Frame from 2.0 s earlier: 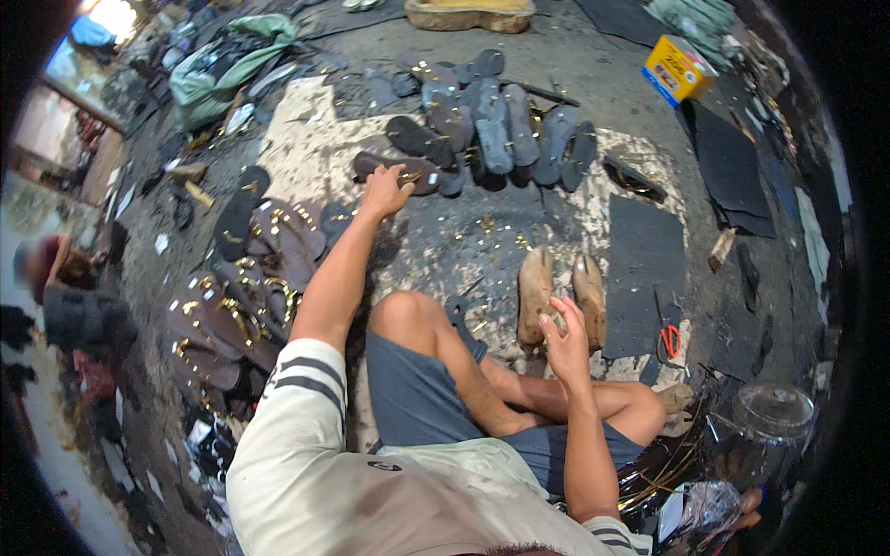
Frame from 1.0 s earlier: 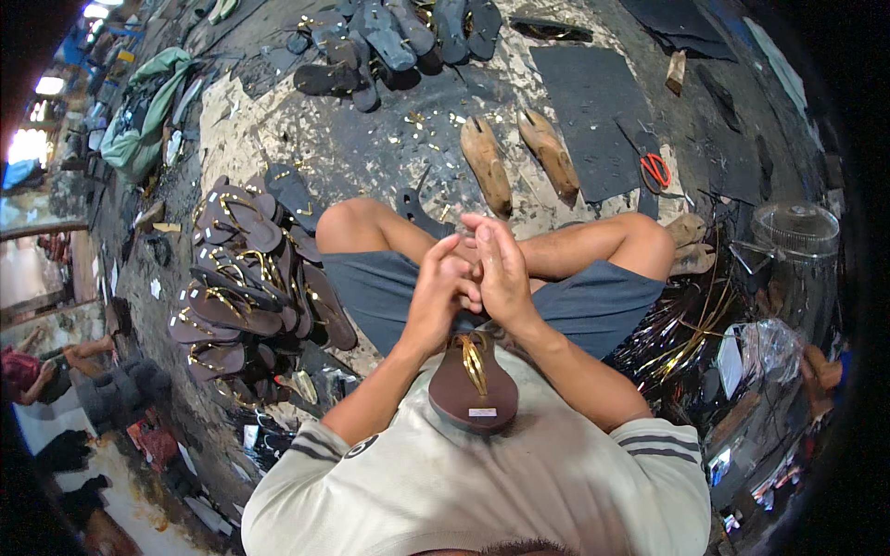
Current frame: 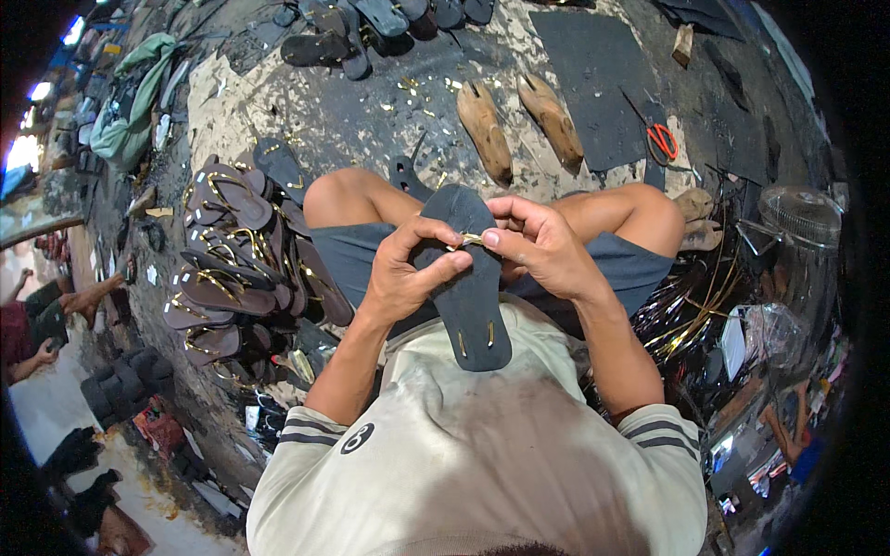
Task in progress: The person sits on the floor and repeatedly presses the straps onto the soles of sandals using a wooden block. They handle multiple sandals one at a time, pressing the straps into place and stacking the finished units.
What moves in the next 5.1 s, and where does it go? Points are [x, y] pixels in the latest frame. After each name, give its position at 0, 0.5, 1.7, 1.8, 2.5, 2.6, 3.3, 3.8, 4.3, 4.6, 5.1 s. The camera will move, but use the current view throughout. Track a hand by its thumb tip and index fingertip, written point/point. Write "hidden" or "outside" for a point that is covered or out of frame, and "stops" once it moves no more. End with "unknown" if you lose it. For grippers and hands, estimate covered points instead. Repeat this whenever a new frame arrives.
brown sandal with gold straps: [463, 275] [450, 185] [297, 89] [307, 89] [262, 119] [267, 123] [356, 160] [430, 272] [427, 261] [456, 243] [428, 257]
wooden shoe last: [551, 121] [551, 121] [384, 192] [378, 175] [343, 184] [354, 187] [363, 194] [404, 305] [402, 301] [437, 293] [446, 289]
left hand: [462, 254]/[459, 236] [481, 239]/[428, 164] [302, 170]/[305, 136] [304, 168]/[309, 136] [152, 122]/[177, 65] [162, 123]/[184, 70] [392, 213]/[314, 181] [369, 356]/[351, 285] [383, 370]/[338, 285] [444, 352]/[396, 271] [390, 313]/[434, 302]
right hand: [489, 235]/[477, 212] [471, 170]/[470, 153] [426, 267]/[445, 195] [426, 267]/[447, 196] [404, 269]/[423, 192] [410, 273]/[433, 194] [402, 248]/[400, 182] [460, 290]/[454, 334] [486, 294]/[469, 305] [437, 176]/[411, 206] [449, 181]/[417, 201]

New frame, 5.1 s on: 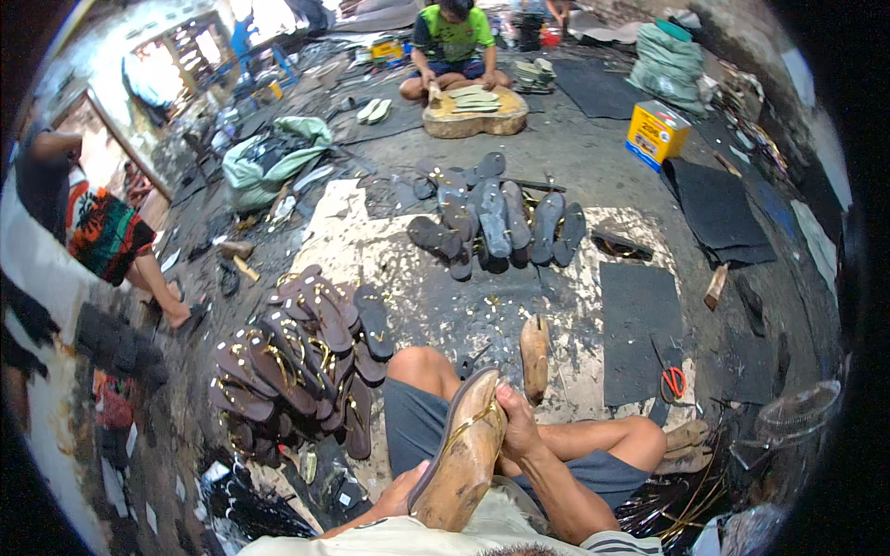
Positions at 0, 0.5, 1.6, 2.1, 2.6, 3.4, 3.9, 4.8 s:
brown sandal with gold straps: [456, 434] [469, 428] [494, 328] [498, 320] [375, 309] [334, 312] stops
brown sandal with gold straps: [455, 206] [455, 206] [455, 206] [455, 206] [455, 206] [460, 204] [491, 403] [505, 359]
wooden shoe last: [464, 459] [453, 452] hidden hidden [429, 355] [574, 336] stops
left hand: [419, 457]/[455, 462] [462, 473]/[436, 391] [484, 410]/[473, 354] [487, 399]/[466, 341] [345, 311]/[372, 306] [467, 213]/[461, 214] [485, 373]/[486, 342] [502, 406]/[491, 347]
right hand: [502, 385]/[474, 391] [467, 376]/[472, 387] [491, 399]/[509, 369] [494, 383]/[509, 359] [438, 392]/[449, 367] [582, 327]/[588, 316] [512, 386]/[516, 369] [537, 344]/[533, 335]

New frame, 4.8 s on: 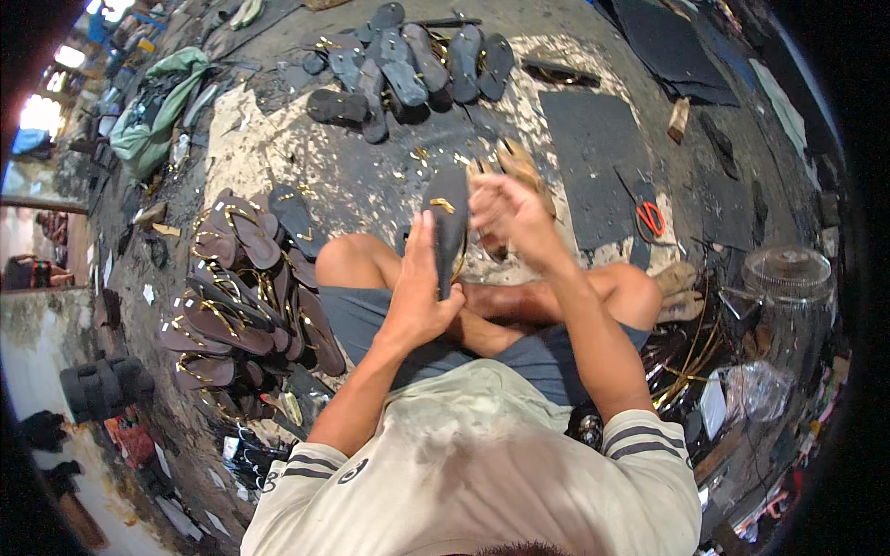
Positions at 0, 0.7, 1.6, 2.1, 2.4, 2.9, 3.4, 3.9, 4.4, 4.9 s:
brown sandal with gold straps: [446, 227] [358, 172] [349, 173] [374, 217] [389, 250] [430, 342] [342, 317] [417, 211] [406, 210] [326, 251]
wooden shoe last: [526, 175] [456, 164] [401, 208] [394, 225] [398, 279] [404, 371] [319, 361] [329, 322] [341, 282] [354, 242]
left hand: [461, 282]/[425, 215] [352, 197]/[361, 206] [327, 219]/[344, 181] [303, 191]/[320, 152] [423, 293]/[360, 247] [372, 405]/[359, 335] [257, 400]/[280, 295] [396, 278]/[407, 231] [426, 302]/[395, 239] [260, 268]/[320, 203]
right hand: [483, 198]/[475, 188] [495, 224]/[476, 182] [423, 275]/[439, 208] [413, 291]/[442, 235] [409, 252]/[411, 209] [466, 360]/[446, 385] [458, 355]/[439, 379] [452, 300]/[454, 246] [433, 286]/[438, 245] [384, 315]/[414, 228]

